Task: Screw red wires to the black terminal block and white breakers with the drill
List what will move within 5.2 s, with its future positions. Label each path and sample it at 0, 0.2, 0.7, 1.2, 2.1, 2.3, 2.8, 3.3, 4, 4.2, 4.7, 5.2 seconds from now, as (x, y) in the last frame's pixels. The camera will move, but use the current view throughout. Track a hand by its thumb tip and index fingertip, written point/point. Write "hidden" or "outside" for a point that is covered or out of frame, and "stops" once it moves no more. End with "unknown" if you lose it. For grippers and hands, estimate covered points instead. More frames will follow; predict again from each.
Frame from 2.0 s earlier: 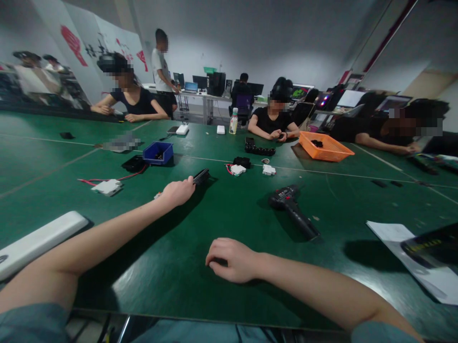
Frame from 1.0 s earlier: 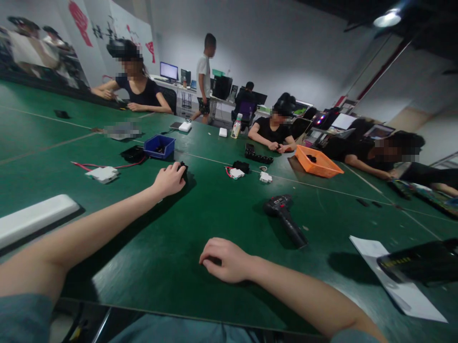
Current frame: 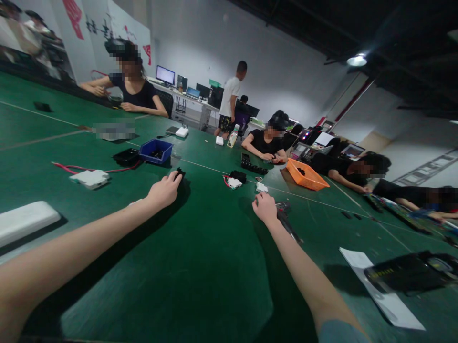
black terminal block: (179, 174) (179, 173) (180, 174) (181, 174) (181, 174) (181, 173) (177, 175) (177, 180) (179, 184) (181, 186) (179, 186) hidden
white breaker with green switch: (234, 182) (234, 182) (236, 195) (224, 234) stops
short red wire: (228, 176) (228, 176) (228, 176) (228, 176) (228, 176) (228, 176) (228, 180) (230, 182) (240, 204) (240, 203) (238, 219) (235, 226)
left hand: (174, 188)/(182, 174) (174, 187)/(182, 174) (174, 187)/(182, 173) (174, 187)/(182, 173) (175, 186)/(182, 173) (174, 186)/(181, 172) (173, 182)/(171, 171) (170, 186)/(174, 171) (176, 186)/(182, 176) (183, 188)/(186, 177) (186, 186)/(180, 183) (186, 184)/(179, 185)
right hand: (256, 200)/(255, 199) (238, 193)/(239, 187) (231, 201)/(236, 193) (224, 210)/(221, 203) (241, 214)/(237, 204) (233, 190)/(233, 182) (229, 184)/(229, 182) (232, 187)/(232, 187) (246, 220)/(245, 221) (240, 213)/(240, 215) (247, 225)/(245, 224) (241, 187)/(241, 178)

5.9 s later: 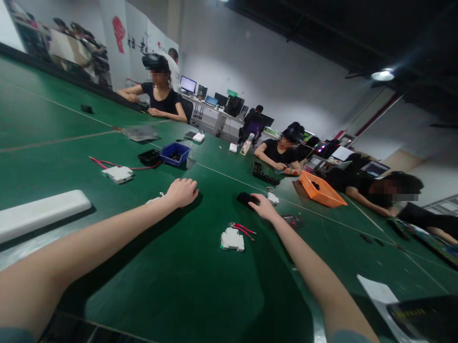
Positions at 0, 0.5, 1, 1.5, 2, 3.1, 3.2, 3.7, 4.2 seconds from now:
black terminal block: hidden hidden (192, 193) (188, 196) (188, 196) (189, 195) (189, 195) (222, 191) (256, 189)
white breaker with red wires: (156, 199) (156, 199) (156, 199) (156, 199) (160, 206) (165, 210) (165, 209) (206, 199) (245, 195)
black terminal block: (248, 200) (252, 230) (249, 233) (248, 233) (249, 233) stops
left hand: (199, 190)/(194, 188) (199, 190)/(194, 189) (199, 192)/(192, 191) (192, 194)/(190, 192) (159, 220)/(174, 208) (170, 208)/(180, 194) (171, 206)/(181, 190) (213, 199)/(216, 186) (250, 194)/(251, 185)
right hand: (250, 202)/(250, 195) (256, 235)/(257, 225) (254, 242)/(255, 229) stops

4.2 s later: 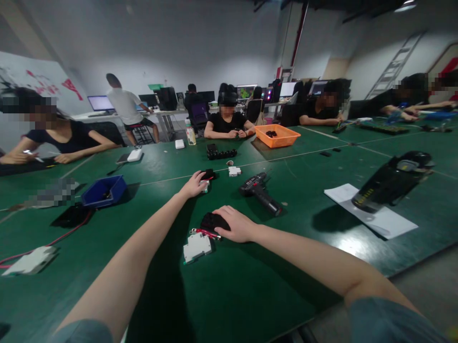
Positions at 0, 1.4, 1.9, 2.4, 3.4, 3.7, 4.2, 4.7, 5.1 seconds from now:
white breaker with green switch: (198, 248) (198, 248) (198, 248) (198, 248) (194, 251) (193, 251) (194, 250) (190, 240) (179, 220)
black terminal block: (214, 224) (213, 225) (213, 225) (213, 225) (213, 225) (213, 225) (213, 225) (214, 222) (207, 231)
left hand: (207, 183)/(205, 173) (181, 239)/(188, 222) (181, 240)/(188, 223) (185, 249)/(193, 229) (186, 265)/(200, 237) (189, 265)/(200, 237) (188, 263)/(198, 236) (185, 252)/(188, 227) (178, 230)/(176, 214)

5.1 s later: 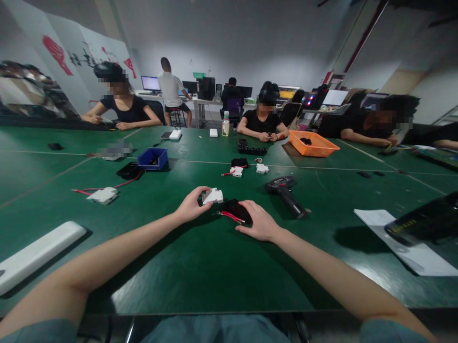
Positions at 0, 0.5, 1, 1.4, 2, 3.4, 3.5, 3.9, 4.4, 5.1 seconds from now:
white breaker with green switch: (213, 196) (214, 200) (215, 204) (217, 206) (225, 211) (229, 220) (230, 219) (244, 219) stops
black terminal block: (237, 211) (238, 210) (238, 211) (249, 201) stops
short red wire: (232, 218) (232, 218) (232, 218) (232, 218) (232, 218) (228, 228) (228, 226) (223, 228) (218, 209) (223, 216)
short red wire: (232, 215) (232, 215) (232, 215) (240, 209) (239, 203) stops
left hand: (212, 203)/(211, 190) (212, 208)/(215, 191) (209, 211)/(219, 193) (211, 212)/(221, 196) (220, 223)/(226, 203) (216, 227)/(228, 212) (216, 225)/(227, 212) (219, 224)/(223, 222) (215, 208)/(214, 208) (216, 217)/(216, 215)
right hand: (238, 226)/(238, 204) (242, 220)/(239, 202) (241, 221)/(239, 205) (251, 209)/(250, 195) (251, 210)/(253, 192) (233, 228)/(229, 221) (238, 225)/(234, 220) (248, 226)/(246, 220) (243, 221)/(243, 214) (241, 223)/(242, 216)

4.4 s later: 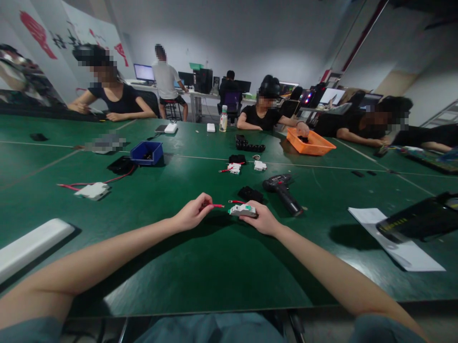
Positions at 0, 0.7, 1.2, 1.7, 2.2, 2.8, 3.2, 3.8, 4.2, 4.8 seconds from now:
white breaker with green switch: (243, 212) (241, 213) (240, 215) (240, 214) (240, 215) (239, 214) (241, 213) (239, 217) (233, 220) (225, 211)
short red wire: (216, 206) (221, 213) (221, 214) (221, 213) (221, 215) (221, 214) (221, 213) (222, 216) hidden hidden
left hand: (212, 206)/(211, 205) (214, 214)/(213, 212) (214, 216)/(215, 214) (216, 216)/(216, 215) (216, 216)/(216, 215) (216, 214)/(216, 214) (216, 214)/(216, 213) (217, 218)/(215, 216) (222, 225)/(222, 218) (213, 214)/(216, 210)
right hand: (241, 218)/(241, 211) (240, 221)/(240, 213) (239, 222)/(240, 215) (238, 222)/(241, 219) (238, 221)/(242, 219) (238, 221)/(242, 217) (239, 219)/(240, 214) (237, 223)/(239, 218) (232, 228)/(236, 224) (275, 192)/(286, 186)

